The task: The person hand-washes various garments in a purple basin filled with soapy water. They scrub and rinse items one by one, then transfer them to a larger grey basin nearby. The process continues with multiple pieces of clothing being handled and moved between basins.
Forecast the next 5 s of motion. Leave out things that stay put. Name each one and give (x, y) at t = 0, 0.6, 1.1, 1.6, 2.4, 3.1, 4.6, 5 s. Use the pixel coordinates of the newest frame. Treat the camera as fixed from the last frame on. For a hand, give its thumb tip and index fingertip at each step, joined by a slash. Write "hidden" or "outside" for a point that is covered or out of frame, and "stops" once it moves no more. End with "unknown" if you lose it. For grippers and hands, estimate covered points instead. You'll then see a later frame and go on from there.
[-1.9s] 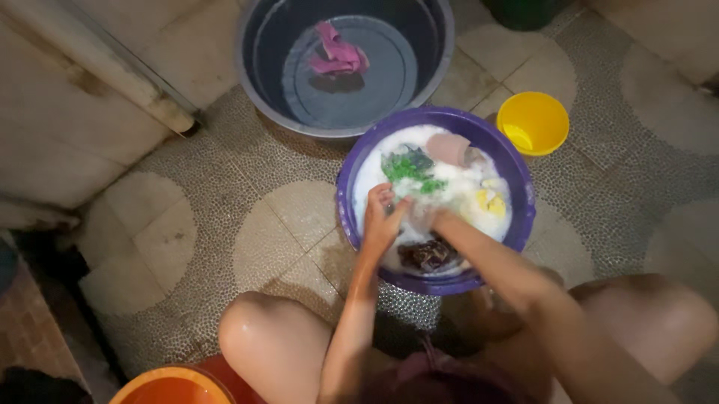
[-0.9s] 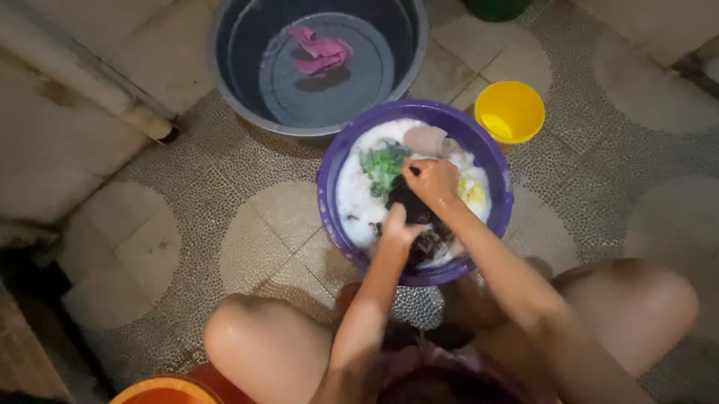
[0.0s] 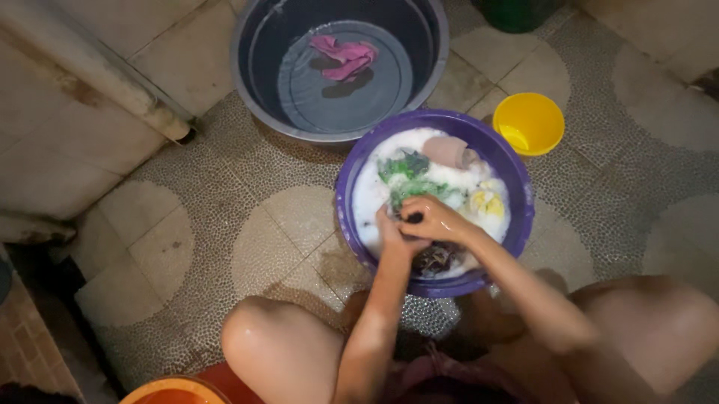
left hand: (388, 203)/(417, 200) (409, 184)/(424, 183) (381, 216)/(417, 210) (389, 205)/(416, 201) (417, 189)/(431, 200) (408, 205)/(406, 202) (379, 212)/(414, 206) (384, 211)/(416, 211)
right hand: (398, 229)/(408, 226) (412, 196)/(416, 199) (408, 232)/(409, 224) (398, 220)/(404, 219) (421, 183)/(432, 183) (394, 236)/(398, 221) (410, 234)/(407, 222) (404, 222)/(397, 206)

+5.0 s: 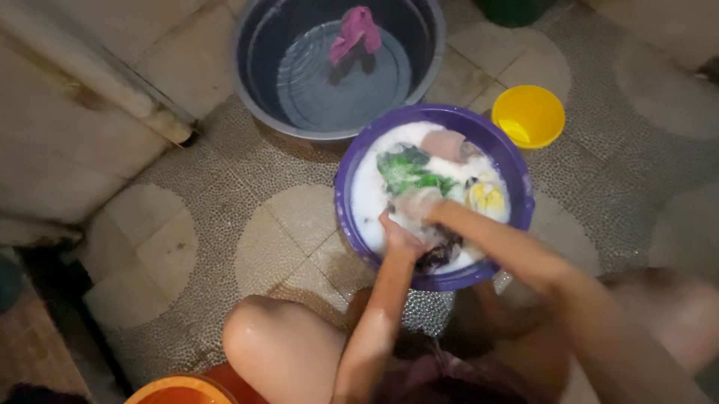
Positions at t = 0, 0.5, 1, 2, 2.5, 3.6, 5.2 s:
small black garment: hidden (412, 223) (416, 218) (425, 251) (442, 215) hidden (342, 101)
beige padded bra: (445, 145) (445, 145) (445, 145) (445, 145) (445, 145) (445, 145) (471, 80)
left hand: (383, 211)/(416, 211) (398, 202)/(414, 201) (389, 201)/(417, 201) (408, 203)/(429, 183) (453, 202)/(459, 198) (458, 215)/(444, 188) (497, 170)/(463, 118)
right hand: (403, 222)/(396, 206) (401, 205)/(405, 210) (401, 193)/(414, 194) (426, 268)/(414, 252) (427, 170)/(411, 184) (393, 145)/(414, 168) (501, 65)/(507, 56)

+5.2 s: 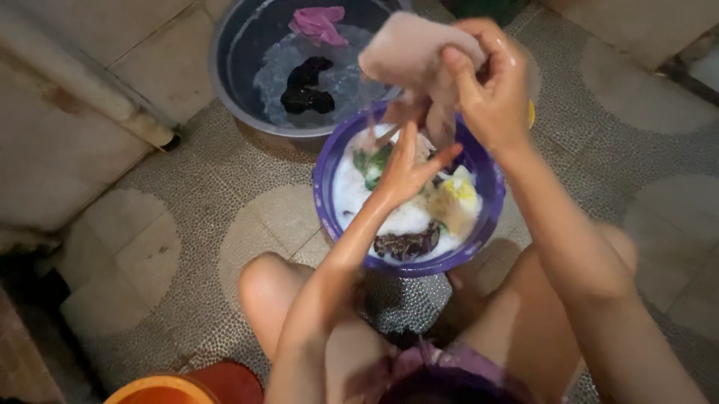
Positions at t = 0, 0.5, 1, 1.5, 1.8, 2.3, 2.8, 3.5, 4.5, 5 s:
beige padded bra: (421, 65) (453, 61) (455, 71) (379, 186) (380, 181) (380, 179) (387, 183) (416, 131) (408, 173) (402, 195)
black garment with grey band: hidden (448, 177) (448, 177) (448, 177) (431, 193) (443, 171) (487, 130) (448, 181) stops
left hand: (456, 152)/(425, 105) (450, 43)/(449, 24) (464, 19)/(457, 2) (381, 187)/(361, 170) (385, 226)/(361, 172) (359, 205)/(355, 189) (378, 214)/(361, 190) (416, 135)/(411, 99) (379, 168)/(375, 130) (378, 215)/(376, 204)

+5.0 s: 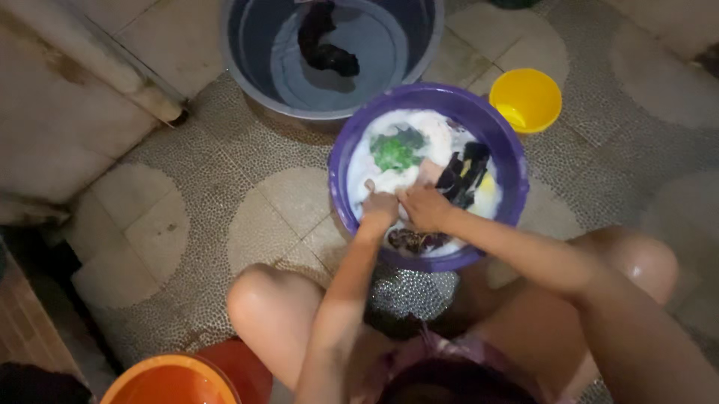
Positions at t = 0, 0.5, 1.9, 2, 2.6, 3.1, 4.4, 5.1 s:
beige padded bra: (418, 185) hidden (414, 194) (407, 200) (408, 197) (411, 202) (401, 197) (403, 199)
left hand: (393, 205)/(391, 193) (393, 187)/(385, 188) (375, 189)/(411, 180) (372, 198)/(408, 188) (367, 197)/(397, 196) (397, 177)/(416, 173) (372, 186)/(404, 173) (406, 195)/(408, 181)
right hand: (406, 222)/(403, 198) (410, 217)/(416, 203) (397, 157)/(417, 161) (392, 182)/(413, 182) (383, 189)/(395, 195) (400, 163)/(407, 178) (382, 179)/(392, 186) (387, 213)/(395, 221)

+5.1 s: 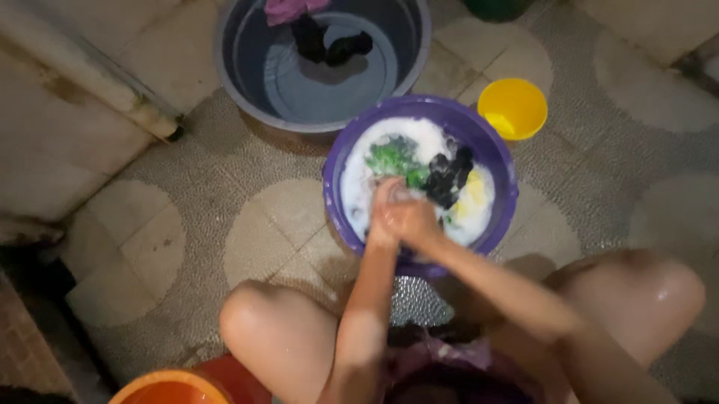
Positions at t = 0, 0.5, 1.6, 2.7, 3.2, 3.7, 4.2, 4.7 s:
left hand: (396, 191)/(398, 177) (353, 199)/(383, 183) (380, 172)/(397, 164) (366, 189)/(395, 178) (373, 177)/(397, 162) (387, 177)/(398, 175) (440, 199)/(431, 203) (390, 237)/(382, 225)
right hand: (378, 206)/(387, 214) (385, 211)/(395, 205) (377, 170)/(381, 184) (381, 197)/(390, 199) (371, 225)/(389, 230) (387, 179)/(399, 189) (395, 196)/(406, 166) (385, 209)/(389, 205)

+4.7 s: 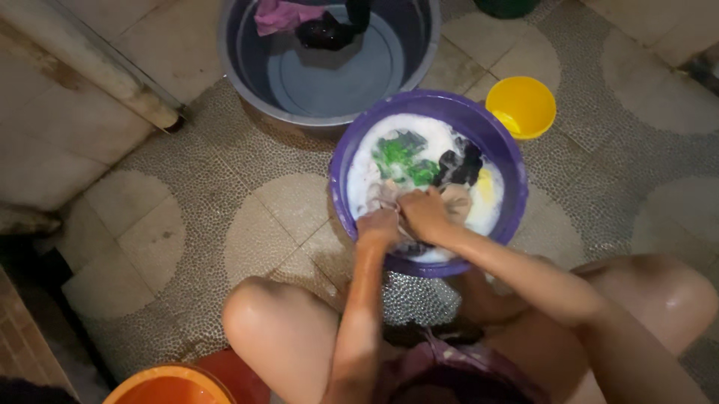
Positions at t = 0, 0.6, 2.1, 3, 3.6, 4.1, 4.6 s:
beige padded bra: (404, 202) hidden (391, 186) (393, 182) (406, 193) (417, 204) (421, 192)
left hand: (403, 241)/(395, 228) (396, 218)/(390, 199) (367, 152)/(379, 159) (394, 212)/(385, 208) (390, 174)/(404, 177) (402, 177)/(416, 173) (405, 175)/(421, 169)
right hand: (399, 212)/(403, 209) (406, 214)/(408, 210) (417, 232)/(413, 191) (397, 212)/(393, 196) (412, 190)/(405, 169) (407, 171)/(414, 183) (409, 146)/(424, 159)

